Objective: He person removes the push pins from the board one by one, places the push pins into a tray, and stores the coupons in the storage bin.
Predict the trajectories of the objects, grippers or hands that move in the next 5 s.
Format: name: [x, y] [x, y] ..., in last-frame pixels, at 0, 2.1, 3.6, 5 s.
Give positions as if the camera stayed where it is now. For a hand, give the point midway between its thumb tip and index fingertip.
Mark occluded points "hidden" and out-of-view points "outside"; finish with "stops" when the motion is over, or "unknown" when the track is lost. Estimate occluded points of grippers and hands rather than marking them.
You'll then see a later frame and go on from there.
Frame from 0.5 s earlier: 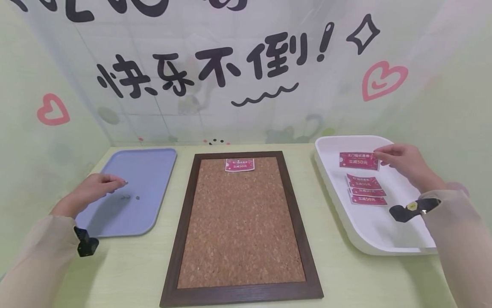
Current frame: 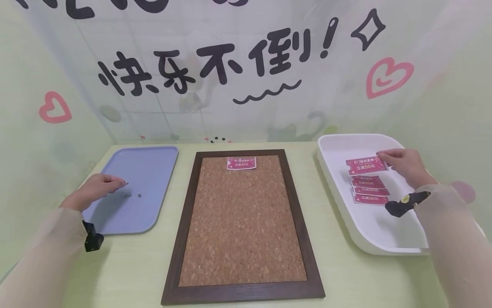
pink coupon: [366, 165] [361, 174] stops
small metal push pin: [127, 183] [130, 194] stops
right hand: [383, 154] [362, 150] [271, 158] [256, 160]

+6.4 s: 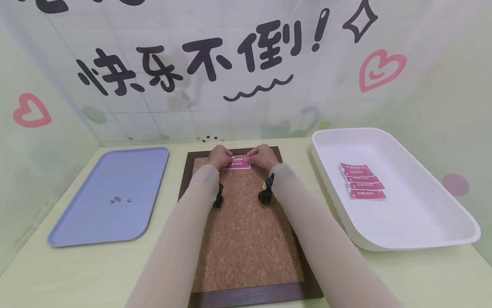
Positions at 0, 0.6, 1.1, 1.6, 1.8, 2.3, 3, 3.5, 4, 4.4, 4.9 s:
pink coupon: [238, 163] [238, 163] [238, 163] [239, 163] [239, 163] [238, 161] [235, 152] [245, 147] [266, 139] [283, 137] [308, 137]
small metal push pin: [234, 158] [234, 158] [235, 158] [235, 158] [236, 158] [234, 157] [225, 144] [213, 141] [193, 146] [177, 145] [155, 152]
left hand: [233, 158] [233, 159] [233, 160] [233, 161] [234, 161] [234, 159] [225, 145] [210, 143] [191, 146] [175, 146] [153, 154]
right hand: [247, 159] [247, 159] [247, 158] [247, 158] [247, 157] [249, 154] [246, 143] [257, 134] [278, 126] [298, 124] [324, 125]

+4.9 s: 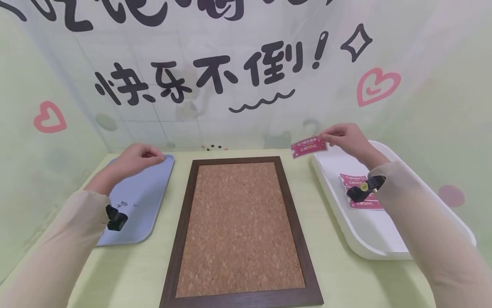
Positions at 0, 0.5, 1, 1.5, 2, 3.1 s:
pink coupon: [308, 146] [328, 152] [339, 157] [349, 160] [357, 166] [355, 175]
small metal push pin: [165, 157] [148, 169] [138, 179] [132, 182] [128, 189] [129, 198]
left hand: [163, 159] [146, 170] [136, 181] [130, 184] [126, 190] [126, 200]
right hand: [323, 136] [344, 144] [354, 150] [368, 154] [375, 159] [373, 171]

